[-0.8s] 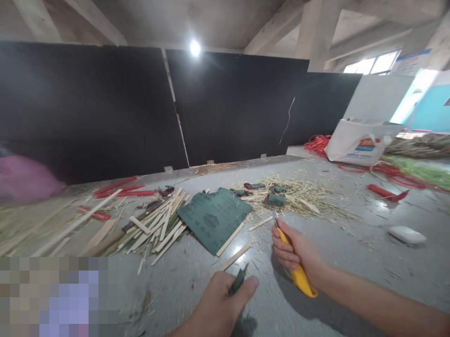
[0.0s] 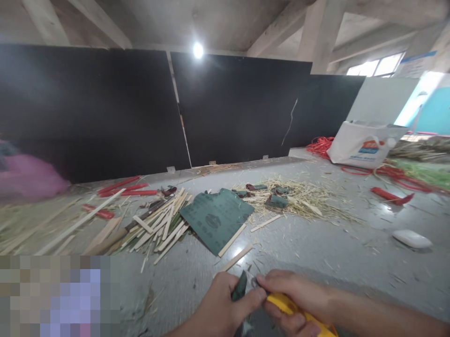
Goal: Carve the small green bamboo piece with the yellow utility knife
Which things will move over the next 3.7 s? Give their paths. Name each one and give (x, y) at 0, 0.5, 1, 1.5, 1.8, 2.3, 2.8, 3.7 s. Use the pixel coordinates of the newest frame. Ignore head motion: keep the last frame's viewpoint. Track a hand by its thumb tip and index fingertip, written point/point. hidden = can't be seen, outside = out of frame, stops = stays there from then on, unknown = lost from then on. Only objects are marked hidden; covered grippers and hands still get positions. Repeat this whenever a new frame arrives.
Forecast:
yellow utility knife: (294, 310) (293, 310) (283, 312) (290, 307) (290, 308) (285, 315) (284, 303) (279, 313)
left hand: (262, 290)/(246, 306) (264, 289)/(248, 306) (264, 283)/(248, 309) (261, 283)/(244, 306) (268, 287)/(252, 304) (270, 288)/(260, 315) (255, 280)/(244, 296) (267, 284)/(252, 310)
right hand: (251, 272)/(270, 313) (251, 274)/(269, 312) (258, 263)/(261, 301) (252, 267)/(266, 306) (252, 270)/(266, 307) (255, 272)/(263, 315) (253, 261)/(263, 296) (260, 269)/(262, 307)

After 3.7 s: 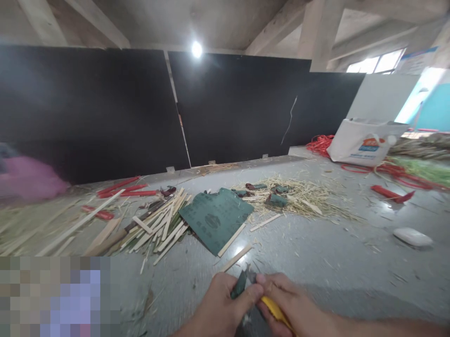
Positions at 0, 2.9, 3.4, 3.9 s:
yellow utility knife: (278, 313) (290, 300) (284, 311) (288, 302)
left hand: (266, 284)/(251, 309) (269, 294)/(254, 305) (268, 286)/(254, 309) (264, 284)/(244, 304)
right hand: (259, 269)/(262, 306) (254, 264)/(269, 308) (254, 272)/(258, 305) (251, 262)/(261, 295)

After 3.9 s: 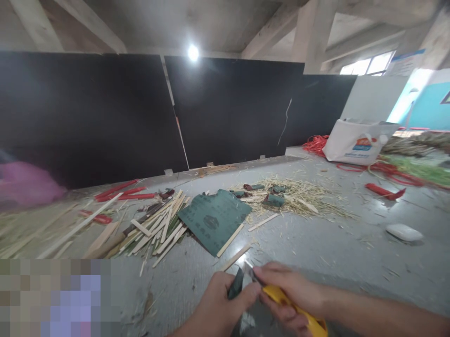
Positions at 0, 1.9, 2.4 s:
yellow utility knife: (287, 301) (283, 306) (282, 292)
right hand: (250, 262)/(260, 294) (251, 267)/(259, 298) (255, 249)/(258, 276)

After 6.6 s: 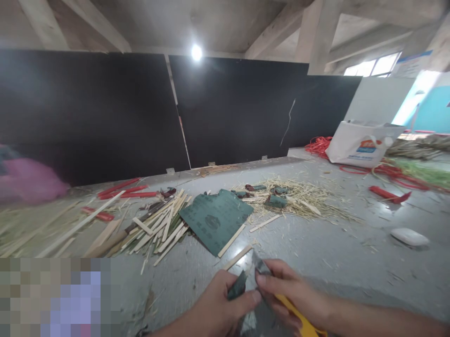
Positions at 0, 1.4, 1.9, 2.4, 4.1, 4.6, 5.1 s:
yellow utility knife: (289, 305) (288, 297) (292, 309) (287, 310) (290, 286) (293, 305) (289, 308)
right hand: (256, 276)/(255, 285) (259, 257)/(259, 284) (253, 276)/(268, 315) (254, 272)/(263, 309) (259, 244)/(259, 268) (252, 271)/(268, 310) (252, 272)/(263, 308)

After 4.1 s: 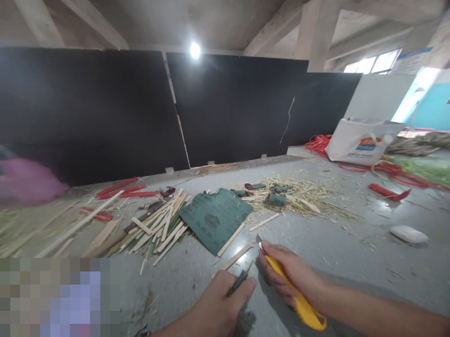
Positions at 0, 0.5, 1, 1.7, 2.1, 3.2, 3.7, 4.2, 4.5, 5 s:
yellow utility knife: (290, 285) (293, 304) (289, 306) (291, 297) (295, 308) (292, 307) (293, 307) (290, 284) (285, 295) (287, 297)
right hand: (259, 243)/(259, 266) (252, 270)/(268, 308) (252, 271)/(263, 307) (255, 258)/(264, 291) (253, 276)/(271, 311) (254, 273)/(267, 311) (252, 270)/(267, 309) (258, 243)/(261, 266) (255, 270)/(250, 267) (255, 257)/(256, 265)

